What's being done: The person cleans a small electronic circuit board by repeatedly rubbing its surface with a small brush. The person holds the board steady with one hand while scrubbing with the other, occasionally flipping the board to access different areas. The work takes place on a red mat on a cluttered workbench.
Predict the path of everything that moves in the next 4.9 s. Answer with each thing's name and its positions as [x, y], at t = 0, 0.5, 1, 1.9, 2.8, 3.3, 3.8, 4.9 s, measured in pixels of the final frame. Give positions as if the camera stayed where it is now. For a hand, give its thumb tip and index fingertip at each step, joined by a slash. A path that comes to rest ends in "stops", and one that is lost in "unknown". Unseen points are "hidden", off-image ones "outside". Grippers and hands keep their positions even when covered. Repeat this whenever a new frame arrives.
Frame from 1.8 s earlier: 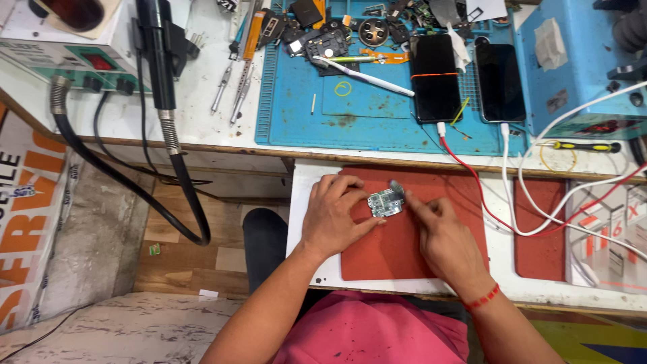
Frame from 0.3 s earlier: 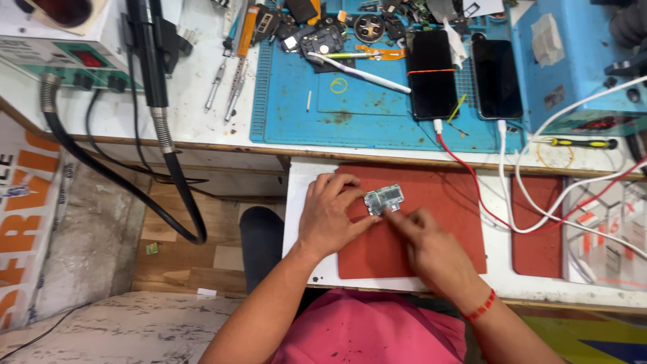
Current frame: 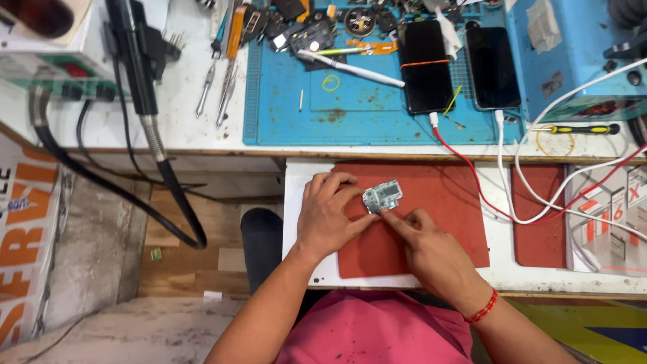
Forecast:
small grey cleaning brush: [380, 207] [376, 203] [392, 192] [378, 212] [380, 204] [389, 205] [395, 203] [373, 205]
left hand: [373, 219]/[361, 194] [371, 220]/[359, 192] [373, 219]/[359, 193] [367, 223]/[352, 197] [371, 223]/[357, 199] [374, 223]/[360, 196] [373, 223]/[358, 198] [365, 218]/[348, 189]
right hand: [412, 243]/[385, 210] [402, 232]/[378, 201] [416, 226]/[399, 196] [407, 243]/[382, 213] [402, 235]/[382, 206] [419, 239]/[393, 207] [419, 231]/[398, 202] [406, 234]/[377, 205]

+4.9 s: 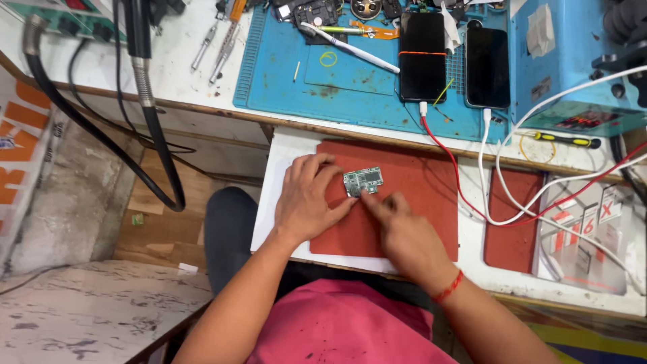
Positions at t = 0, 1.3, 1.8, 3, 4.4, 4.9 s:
small green and silver circuit board: [363, 181] [360, 187] [348, 187] [347, 190] [344, 189] [342, 191]
small grey cleaning brush: [361, 190] [354, 194] [345, 198] [360, 186] [362, 173] [354, 176]
left hand: [351, 201]/[339, 169] [355, 206]/[336, 176] [341, 210]/[323, 183] [340, 211]/[326, 186] [336, 209]/[322, 187] [336, 211]/[323, 189]
right hand: [389, 223]/[365, 191] [380, 229]/[357, 198] [376, 230]/[349, 198] [388, 218]/[366, 186] [383, 202]/[370, 176] [383, 211]/[363, 177]

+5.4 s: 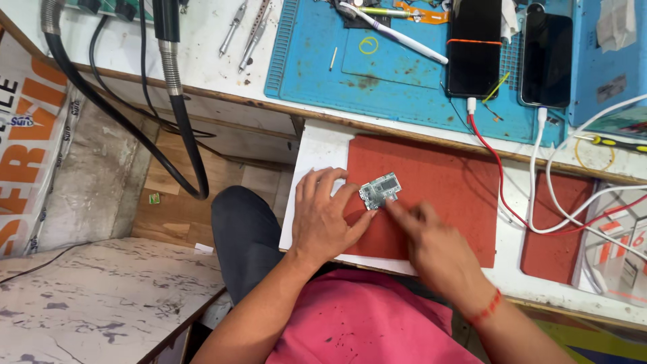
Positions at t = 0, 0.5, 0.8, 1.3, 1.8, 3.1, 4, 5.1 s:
small grey cleaning brush: [383, 199] [377, 193] [380, 199] [387, 186] [398, 171] [372, 199] [384, 177] [398, 169]
right hand: [418, 239]/[390, 198] [410, 231]/[383, 195] [412, 234]/[387, 198] [410, 218]/[392, 187] [418, 201]/[407, 171] [410, 237]/[381, 201] [411, 210]/[391, 178] [421, 199]/[407, 170]

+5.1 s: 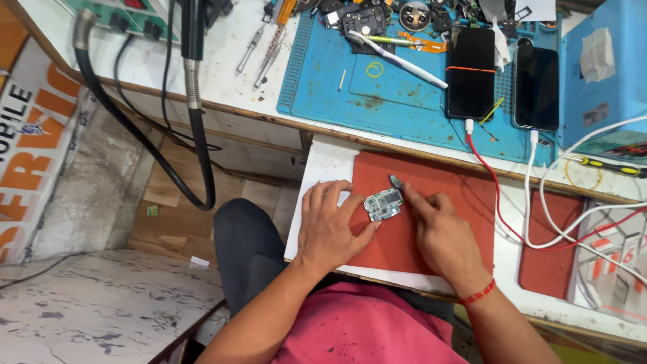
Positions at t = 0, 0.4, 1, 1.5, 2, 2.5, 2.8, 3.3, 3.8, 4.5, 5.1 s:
small grey cleaning brush: [398, 185] [385, 199] [390, 202] [369, 199] [380, 207] [391, 207] [385, 206] [399, 191] [392, 189] [397, 183] [386, 198]
right hand: [420, 214]/[408, 186] [414, 231]/[391, 197] [422, 240]/[394, 201] [403, 238]/[378, 199] [412, 246]/[384, 207] [423, 245]/[397, 207] [417, 242]/[392, 204] [421, 229]/[409, 193] [414, 223]/[400, 193] [418, 216]/[406, 186] [413, 233]/[393, 200]

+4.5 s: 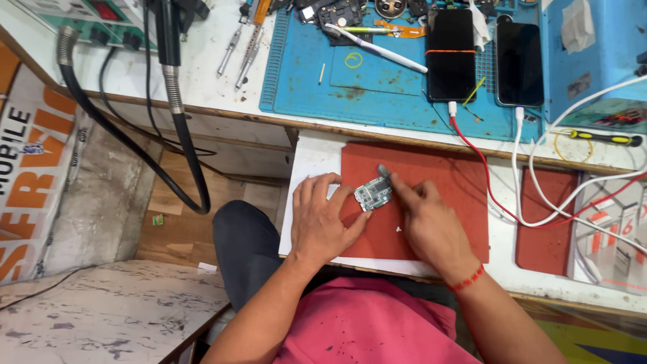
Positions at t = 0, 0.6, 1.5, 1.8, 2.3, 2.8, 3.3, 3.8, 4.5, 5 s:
small grey cleaning brush: [386, 173] [377, 189] [373, 197] [369, 186] [362, 191] [367, 202] [383, 183] [377, 197] [373, 194] [387, 175]
left hand: [367, 215]/[351, 191] [364, 213]/[352, 189] [364, 216]/[351, 191] [363, 214]/[353, 189] [364, 215]/[347, 179] [359, 215]/[347, 189] [361, 295]/[365, 286] [381, 298]/[379, 263] [367, 214]/[357, 184] [368, 214]/[353, 189]
right hand: [410, 205]/[395, 176] [406, 222]/[383, 190] [407, 235]/[380, 200] [401, 223]/[377, 189] [400, 226]/[372, 194] [398, 234]/[372, 204] [402, 212]/[390, 187] [401, 229]/[383, 200] [408, 227]/[378, 192] [412, 208]/[396, 176]

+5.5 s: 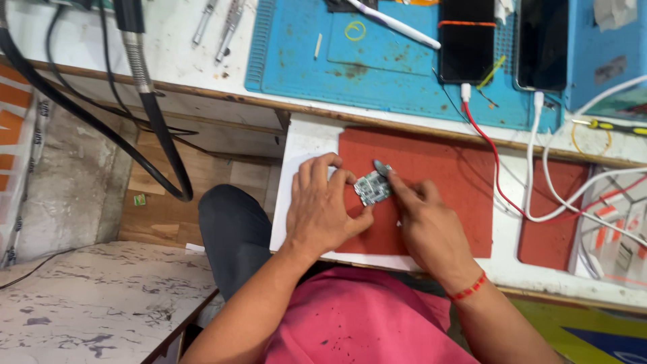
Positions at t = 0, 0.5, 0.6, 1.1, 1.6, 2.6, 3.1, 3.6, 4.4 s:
small grey cleaning brush: [383, 170] [365, 177] [378, 197] [377, 187] [388, 192] [395, 172] [375, 179] [381, 183] [372, 192]
left hand: [366, 211]/[349, 182] [368, 207]/[352, 171] [368, 207]/[352, 168] [366, 205]/[354, 175] [365, 209]/[356, 174] [371, 207]/[357, 180] [403, 239]/[391, 209] outside/[385, 314] [375, 224]/[356, 178]
right hand: [409, 212]/[393, 174] [405, 211]/[380, 180] [415, 228]/[385, 195] [416, 223]/[384, 191] [412, 223]/[393, 192] [417, 209]/[403, 176] [393, 228]/[387, 184] [400, 213]/[389, 190] [410, 231]/[384, 197]

